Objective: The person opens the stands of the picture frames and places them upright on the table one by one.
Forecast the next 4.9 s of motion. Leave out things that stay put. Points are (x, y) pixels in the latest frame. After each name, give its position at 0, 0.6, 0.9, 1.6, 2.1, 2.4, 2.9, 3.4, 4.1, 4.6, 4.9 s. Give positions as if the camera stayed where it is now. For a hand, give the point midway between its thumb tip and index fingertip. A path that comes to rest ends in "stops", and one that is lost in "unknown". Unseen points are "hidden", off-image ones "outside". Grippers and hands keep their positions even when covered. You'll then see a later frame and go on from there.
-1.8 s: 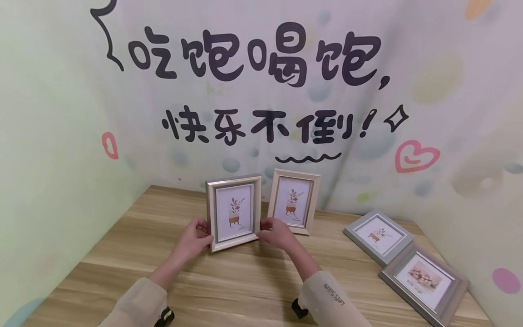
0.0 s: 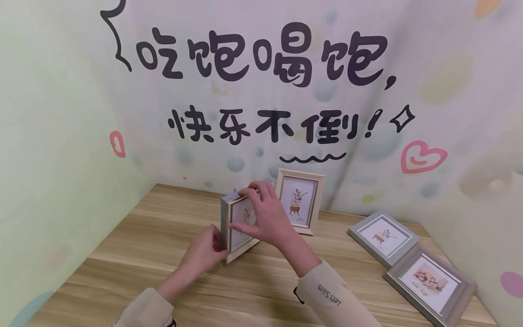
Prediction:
champagne gold picture frame: (244, 223) (246, 230) (247, 231) (250, 232) (254, 233) (254, 233) (255, 234) (259, 231) (264, 231) stops
left hand: (224, 248) (233, 257) (236, 258) (227, 247) (244, 231) (248, 231) (250, 229) (251, 229) (251, 231) (248, 236) (247, 252)
right hand: (234, 208) (240, 214) (243, 215) (248, 216) (250, 216) (252, 215) (253, 216) (257, 218) (267, 223) stops

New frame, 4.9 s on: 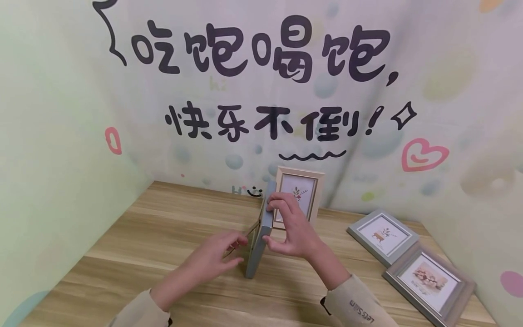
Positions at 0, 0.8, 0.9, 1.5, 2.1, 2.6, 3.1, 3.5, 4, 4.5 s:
left hand: (245, 251) (245, 270) (245, 269) (247, 269) (249, 266) (247, 266) (247, 266) (248, 267) (248, 266) (250, 263)
right hand: (265, 222) (268, 222) (268, 222) (266, 221) (265, 221) (267, 217) (282, 201) (276, 210) (269, 215) (268, 214)

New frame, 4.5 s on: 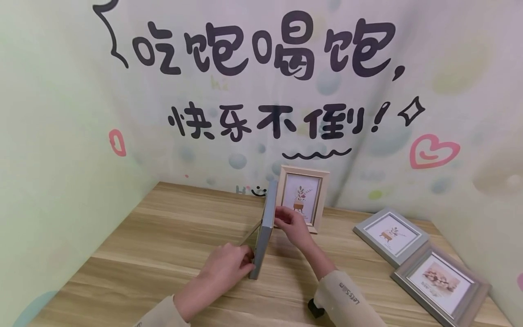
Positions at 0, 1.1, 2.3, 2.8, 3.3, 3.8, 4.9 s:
champagne gold picture frame: (265, 229) (247, 207) (246, 190) stops
left hand: (253, 264) (219, 219) (222, 196) (221, 195) (223, 192) (224, 192) (255, 218)
right hand: (271, 214) (269, 211) (265, 203) (263, 203) (263, 201) (266, 202) (275, 217)

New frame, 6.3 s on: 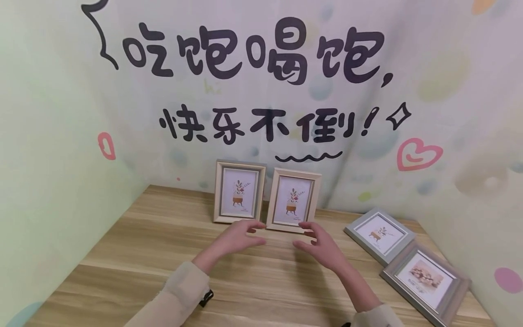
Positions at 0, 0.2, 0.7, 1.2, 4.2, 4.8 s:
left hand: (267, 233) (271, 234) (287, 238) (312, 245) (394, 277) (389, 276)
right hand: (296, 232) (301, 234) (319, 243) (341, 251) unknown

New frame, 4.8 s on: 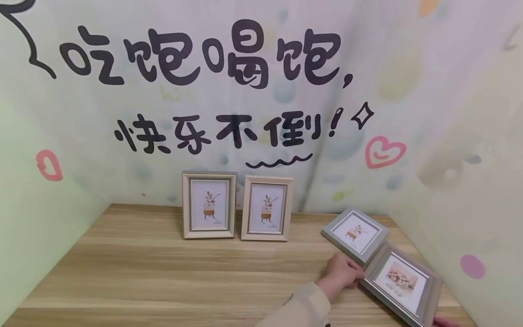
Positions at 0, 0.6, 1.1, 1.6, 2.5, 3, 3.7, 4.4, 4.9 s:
gray picture frame with pink flower photo: (401, 282) (407, 273) (403, 255) (386, 235) (351, 232) (325, 250) (316, 255) (314, 257) (309, 255)
left hand: (364, 275) (368, 267) (362, 255) (347, 247) (311, 251) (315, 248) (311, 249) (305, 248) (297, 247)

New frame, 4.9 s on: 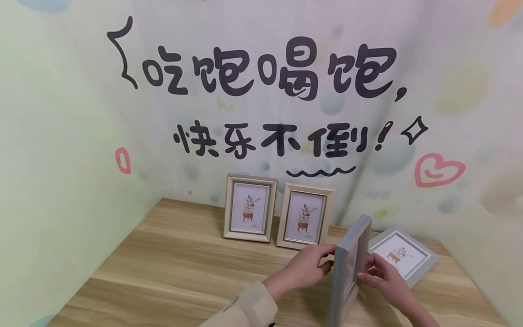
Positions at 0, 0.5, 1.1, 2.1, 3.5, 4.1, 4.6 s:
gray picture frame with pink flower photo: (350, 268) (347, 264) (346, 252) (272, 228) (192, 206) stops
left hand: (336, 258) (317, 254) (321, 280) (248, 252) (166, 212) (168, 210) (195, 206)
right hand: (360, 270) (364, 270) (365, 266) (297, 247) (210, 229) (213, 232) (235, 228)

